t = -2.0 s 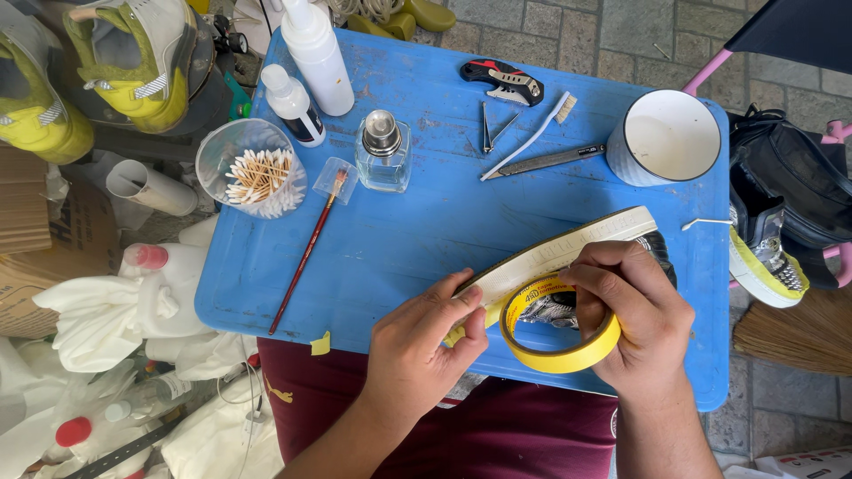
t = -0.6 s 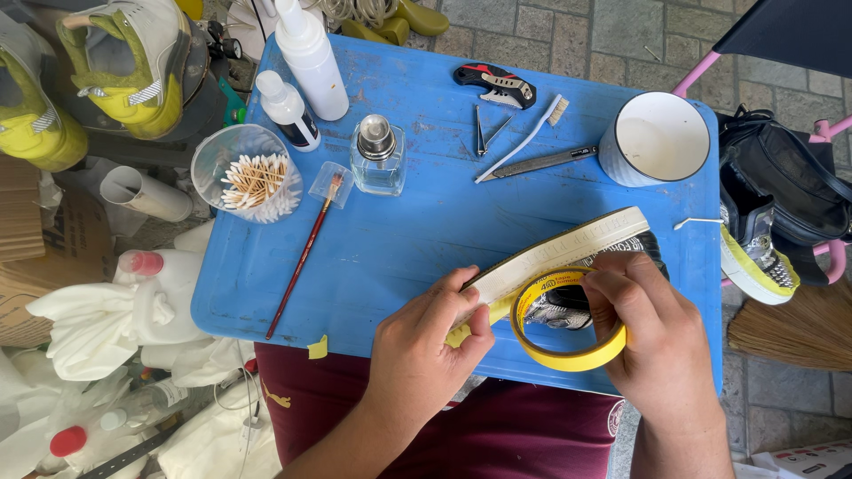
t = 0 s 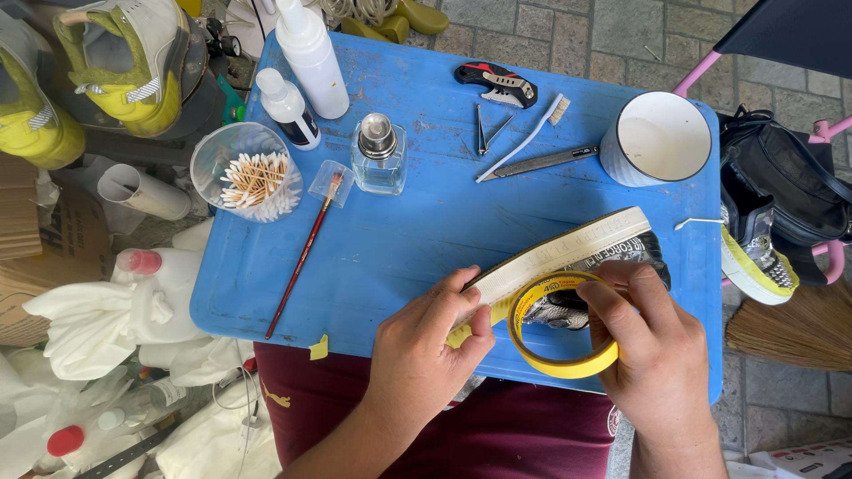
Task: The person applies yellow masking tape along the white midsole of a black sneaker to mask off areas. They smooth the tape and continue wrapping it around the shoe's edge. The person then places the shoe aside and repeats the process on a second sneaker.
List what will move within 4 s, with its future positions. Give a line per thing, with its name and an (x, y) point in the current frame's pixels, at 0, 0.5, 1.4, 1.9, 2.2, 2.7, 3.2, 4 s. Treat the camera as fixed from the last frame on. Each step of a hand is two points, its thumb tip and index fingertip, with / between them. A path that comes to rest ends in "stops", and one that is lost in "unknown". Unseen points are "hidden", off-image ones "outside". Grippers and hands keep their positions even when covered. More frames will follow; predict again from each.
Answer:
roll of yellow masking tape: (564, 325) (563, 325) (585, 333) (579, 335) (574, 335) (572, 338) (573, 337) (575, 332)
left hand: (486, 308)/(468, 297) (496, 308)/(471, 305) (510, 314)/(483, 314) (511, 313)/(484, 315) (510, 313)/(485, 315) (511, 316)/(485, 315) (509, 314)/(484, 316) (517, 309)/(498, 270)
right hand: (591, 312)/(588, 285) (587, 313)/(586, 286) (590, 301)/(613, 302) (592, 309)/(608, 306) (592, 319)/(597, 303) (598, 330)/(595, 305) (598, 327)/(596, 304) (599, 317)/(600, 298)

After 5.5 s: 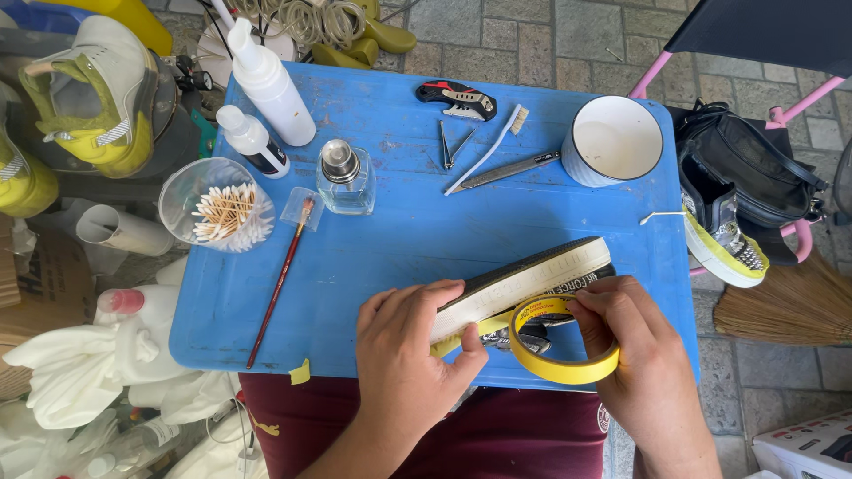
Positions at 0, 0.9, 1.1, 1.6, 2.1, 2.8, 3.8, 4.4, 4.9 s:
black sneaker with white midsole: (501, 298) (503, 300) (502, 301) (502, 302) (504, 301) (508, 305) (520, 311) stops
roll of yellow masking tape: (564, 338) (566, 334) (566, 332) (569, 332) (568, 330) (570, 352) (597, 375) stops
left hand: (471, 327)/(456, 292) (475, 329)/(458, 296) (476, 327)/(456, 295) (481, 327)/(469, 290) (488, 326)/(486, 285) (499, 327)/(496, 286) (494, 337)/(506, 305) (496, 342)/(506, 306) (498, 347)/(508, 309)
right hand: (575, 311)/(583, 301) (588, 345)/(582, 302) (591, 342)/(583, 301) (590, 339)/(584, 295) (583, 313)/(588, 296) (564, 321)/(589, 313) (609, 390)/(583, 346) (634, 450)/(637, 382) (606, 415)/(636, 384)

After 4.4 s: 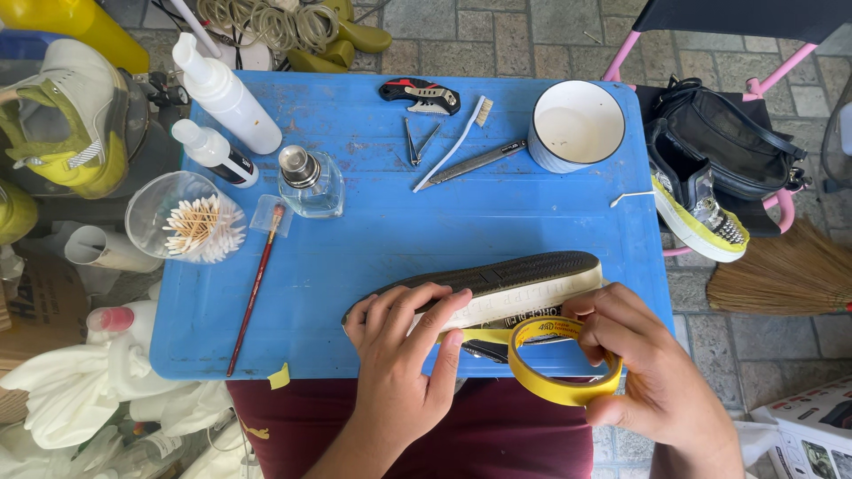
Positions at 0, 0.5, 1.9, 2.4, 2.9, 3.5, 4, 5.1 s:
roll of yellow masking tape: (564, 361) (565, 356) (570, 342) (571, 340) (571, 339) (572, 337) (565, 345) (567, 349)
left hand: (457, 331)/(464, 295) (460, 335)/(465, 298) (467, 342)/(463, 291) (472, 329)/(466, 291) (473, 331)/(467, 291) (480, 327)/(469, 290) (484, 326)/(469, 290) (491, 319)/(478, 282)
right hand: (588, 427)/(600, 361) (565, 396)/(600, 363) (561, 360)/(585, 336) (555, 364)/(597, 341) (542, 361)/(597, 340) (542, 358)/(599, 337) (532, 369)/(585, 336) (560, 314)/(588, 317)

